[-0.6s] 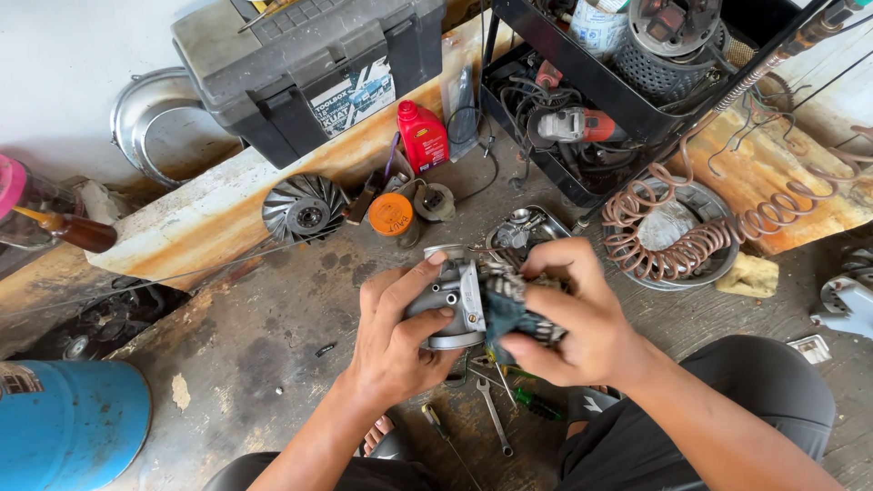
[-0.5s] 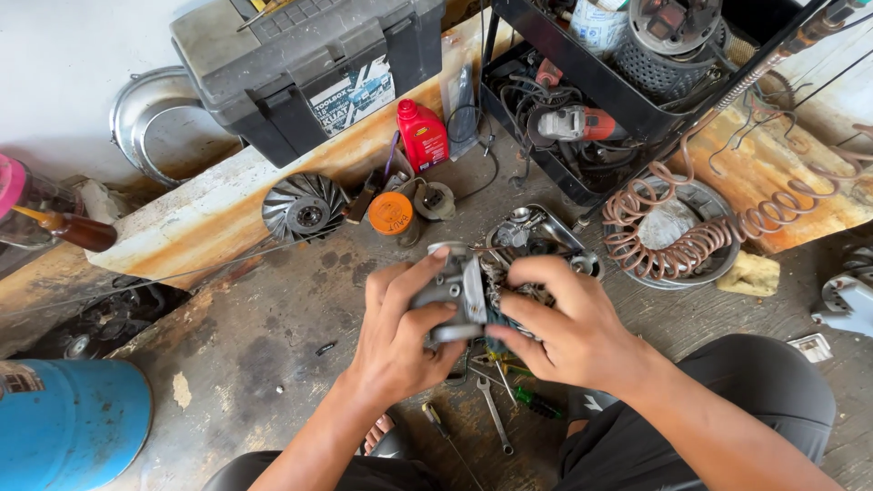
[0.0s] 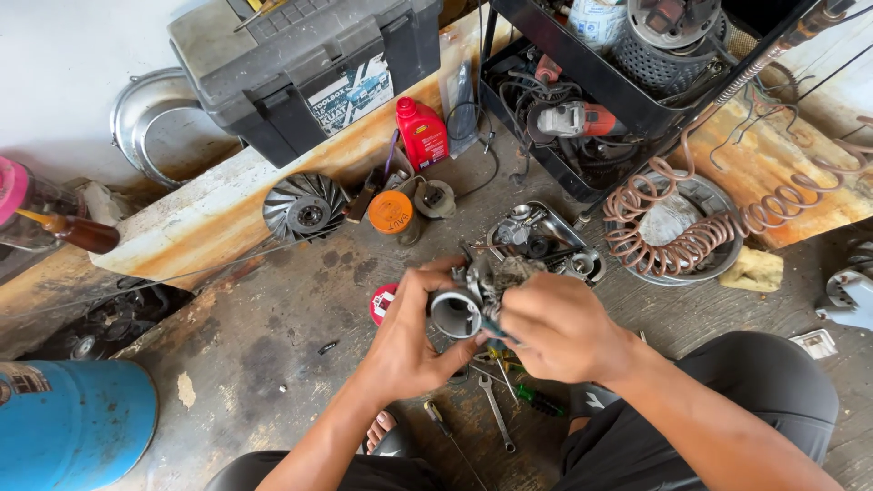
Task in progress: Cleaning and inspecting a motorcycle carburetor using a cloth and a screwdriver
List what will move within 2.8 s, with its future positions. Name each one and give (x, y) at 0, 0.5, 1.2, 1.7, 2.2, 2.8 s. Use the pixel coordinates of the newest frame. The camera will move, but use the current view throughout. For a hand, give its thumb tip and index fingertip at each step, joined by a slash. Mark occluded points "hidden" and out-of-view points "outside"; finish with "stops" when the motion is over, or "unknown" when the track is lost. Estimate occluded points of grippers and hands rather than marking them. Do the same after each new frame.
silver metal carburetor: (467, 300) (466, 307) (461, 340) (485, 317) (488, 298) (484, 297)
dark teal patterned cloth: (513, 286) (564, 310) (543, 364) (544, 336) (534, 317) (538, 307)
left hand: (482, 341)/(453, 286) (470, 350)/(448, 310) (497, 391)/(441, 329) (526, 363)/(465, 297) (526, 351)/(465, 286) (525, 343)/(462, 283)
right hand: (501, 318)/(501, 318) (587, 280)/(591, 246) (532, 350)/(527, 328) (521, 326)/(525, 303) (520, 312)/(527, 287) (533, 291)/(550, 287)

